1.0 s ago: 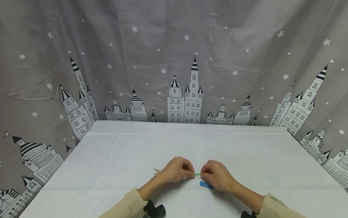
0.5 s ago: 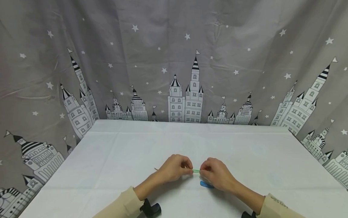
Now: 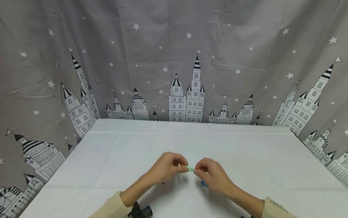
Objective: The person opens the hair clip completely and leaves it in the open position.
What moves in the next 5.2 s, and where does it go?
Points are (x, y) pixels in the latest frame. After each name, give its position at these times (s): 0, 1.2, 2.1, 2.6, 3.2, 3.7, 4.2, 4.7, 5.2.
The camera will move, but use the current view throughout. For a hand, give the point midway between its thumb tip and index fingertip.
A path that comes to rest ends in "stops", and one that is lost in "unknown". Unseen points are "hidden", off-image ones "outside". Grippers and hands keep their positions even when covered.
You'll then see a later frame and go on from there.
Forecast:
left hand: (181, 169) (178, 173) (178, 175) (178, 174) (178, 174) (178, 174) (178, 173) (178, 174) (175, 172)

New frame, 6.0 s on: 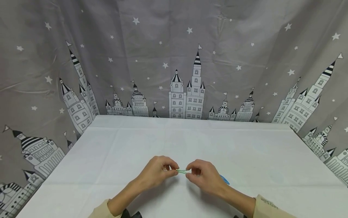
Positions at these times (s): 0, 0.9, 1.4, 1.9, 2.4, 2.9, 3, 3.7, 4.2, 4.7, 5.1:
green hair clip: (182, 171) (179, 166) stops
left hand: (172, 171) (169, 165) (168, 166) (167, 167) (167, 167) (167, 167) (167, 167) (167, 167) (167, 167) (172, 161) (177, 161)
right hand: (180, 173) (177, 167) (176, 167) (175, 167) (176, 168) (176, 167) (176, 168) (176, 168) (176, 168) (176, 164) (183, 163)

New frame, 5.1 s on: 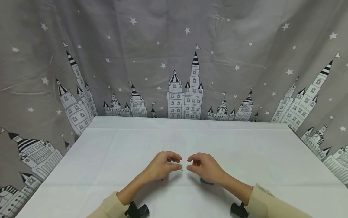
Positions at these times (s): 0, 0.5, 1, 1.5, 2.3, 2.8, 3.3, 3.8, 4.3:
left hand: (176, 162) (186, 166) (198, 170) (195, 170) (195, 174) (195, 174) (195, 175) (196, 176) (195, 172)
right hand: (181, 164) (195, 167) (203, 171) (202, 175) (203, 176) (203, 176) (201, 177) (202, 177) (201, 171)

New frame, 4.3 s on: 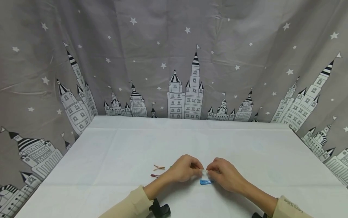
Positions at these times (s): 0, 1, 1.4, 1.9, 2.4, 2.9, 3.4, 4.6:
white hair clip: (205, 171) (187, 172) (183, 174) (183, 176) (182, 180) (183, 183) (184, 183) (181, 180)
left hand: (195, 172) (177, 172) (174, 176) (173, 177) (173, 182) (174, 185) (175, 186) (172, 182)
right hand: (201, 171) (183, 174) (180, 177) (179, 178) (178, 182) (180, 185) (180, 185) (177, 182)

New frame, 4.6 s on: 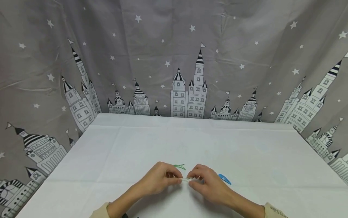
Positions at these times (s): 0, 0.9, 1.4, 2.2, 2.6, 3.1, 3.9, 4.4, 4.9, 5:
white hair clip: (185, 179) (181, 173) (181, 170) (181, 172) (181, 173) (182, 173) hidden hidden hidden hidden
left hand: (176, 181) (171, 174) (172, 169) (171, 170) (171, 170) (171, 170) (192, 172) (202, 173) (201, 176) (201, 177)
right hand: (180, 181) (178, 173) (178, 170) (179, 173) (180, 173) (179, 172) (203, 173) (209, 173) (209, 176) (209, 176)

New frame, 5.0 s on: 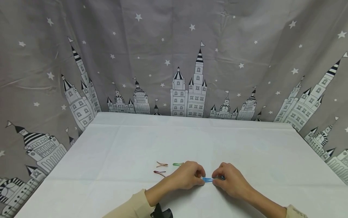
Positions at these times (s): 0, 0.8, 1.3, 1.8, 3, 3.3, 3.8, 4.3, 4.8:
blue hair clip: (208, 180) (208, 179) (208, 178) (206, 172) (193, 176) (193, 178) stops
left hand: (198, 180) (196, 181) (197, 180) (196, 172) (183, 178) (183, 180) stops
right hand: (205, 180) (205, 180) (205, 179) (202, 173) (189, 179) (189, 181) (188, 184) (189, 184) (189, 181)

